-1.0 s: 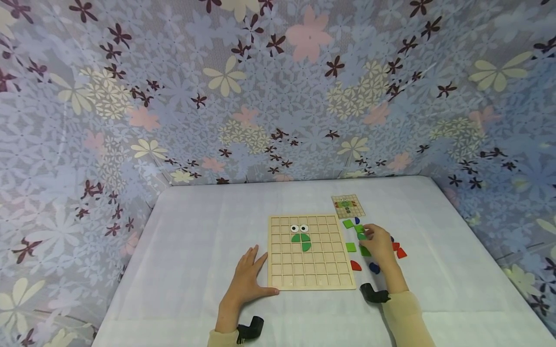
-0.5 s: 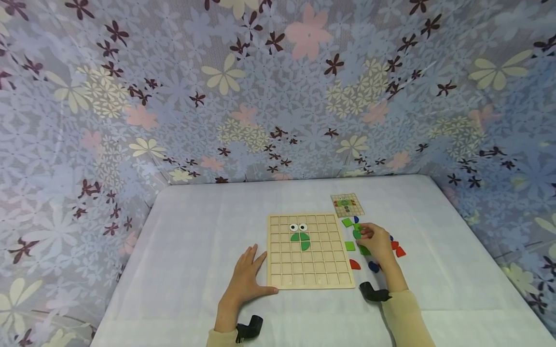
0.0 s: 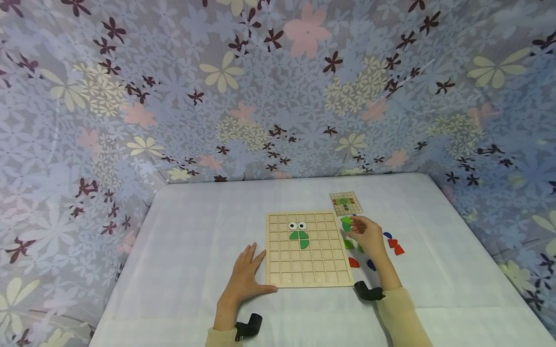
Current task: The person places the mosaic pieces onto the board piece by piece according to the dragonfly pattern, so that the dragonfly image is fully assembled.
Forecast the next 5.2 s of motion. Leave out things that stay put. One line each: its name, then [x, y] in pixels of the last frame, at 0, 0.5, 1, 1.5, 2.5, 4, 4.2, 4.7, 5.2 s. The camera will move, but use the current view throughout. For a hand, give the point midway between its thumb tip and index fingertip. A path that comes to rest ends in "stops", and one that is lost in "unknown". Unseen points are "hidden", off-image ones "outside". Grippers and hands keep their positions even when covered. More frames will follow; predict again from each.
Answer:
dark green quarter-circle piece: [347, 227] [316, 233] [297, 236] [295, 244] stops
light green square piece: [357, 225] [357, 225] [357, 225] [357, 225] [357, 225] [356, 227] [356, 227] [353, 223] [335, 224]
right hand: [353, 225] [323, 230] [304, 236] [302, 241] [304, 235] [362, 222] [361, 223] [358, 218] [340, 219]

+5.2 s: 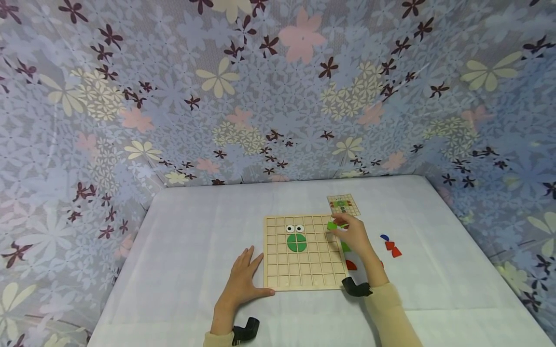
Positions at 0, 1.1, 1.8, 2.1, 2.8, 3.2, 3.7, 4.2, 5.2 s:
light green square piece: [332, 227] [311, 237] stops
light green square piece: [346, 247] [346, 247] [346, 247] [346, 247] [346, 247] [346, 247] [346, 245] [337, 239] [315, 246]
right hand: [337, 222] [315, 234] [316, 233] [333, 224] [348, 236] [347, 242] [349, 238] [341, 234] [319, 241]

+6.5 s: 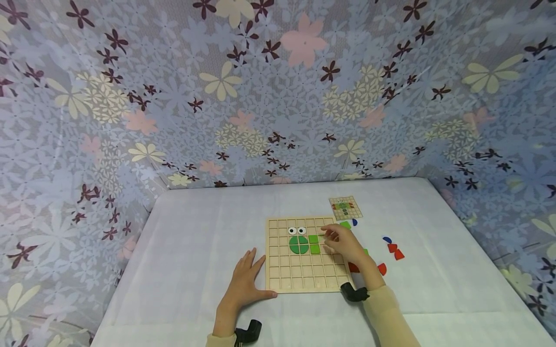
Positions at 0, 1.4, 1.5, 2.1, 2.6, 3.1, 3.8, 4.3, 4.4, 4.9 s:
light green square piece: [345, 225] [347, 228] [347, 229] [346, 233] [342, 229] [313, 231] [285, 238] stops
right hand: [329, 234] [351, 227] [351, 227] [351, 229] [348, 224] [318, 226] [290, 234] stops

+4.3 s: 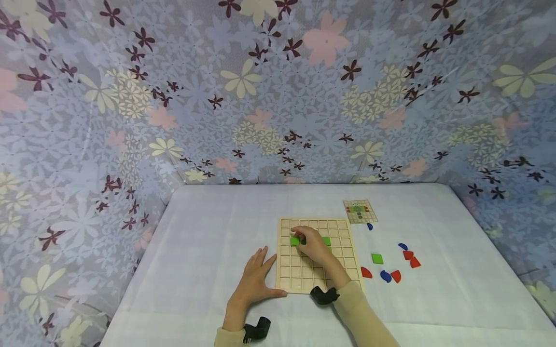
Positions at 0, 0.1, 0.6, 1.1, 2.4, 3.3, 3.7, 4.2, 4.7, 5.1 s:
light green square piece: [377, 258] [377, 258] [377, 258] [377, 258] [377, 258] [377, 258] [373, 254] [355, 249] [333, 246] [316, 246]
right hand: [300, 237] [300, 236] [300, 236] [313, 228] [374, 245] [377, 251] [374, 247] [356, 241] [334, 240] [317, 240]

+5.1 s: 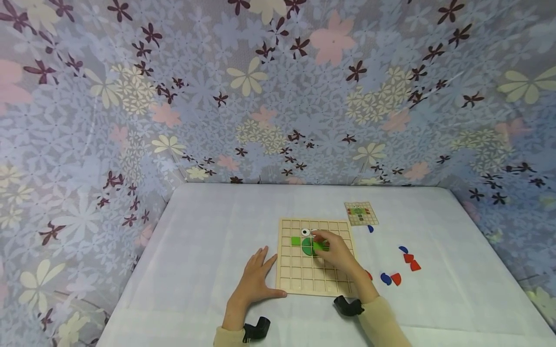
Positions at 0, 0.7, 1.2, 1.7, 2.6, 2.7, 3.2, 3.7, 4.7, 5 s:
light green square piece: [318, 247] [298, 250] stops
red quarter-circle piece: [408, 258] [408, 258] [408, 258] [408, 258] [408, 258] [408, 258] [408, 258] [408, 258] [401, 248] [397, 246]
right hand: [319, 241] [299, 245] [296, 245] [297, 246] [330, 237] [336, 235] [379, 231] [417, 249] [406, 245] [399, 243]

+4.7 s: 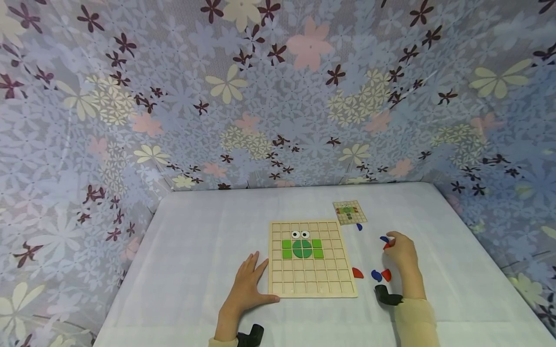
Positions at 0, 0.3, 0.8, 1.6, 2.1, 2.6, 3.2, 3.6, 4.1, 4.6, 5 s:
red quarter-circle piece: [388, 246] [384, 244] [358, 238] [329, 243] stops
right hand: [393, 242] [386, 241] [360, 233] [331, 238] [328, 239] [328, 239] [351, 232] [383, 239] [398, 254] stops

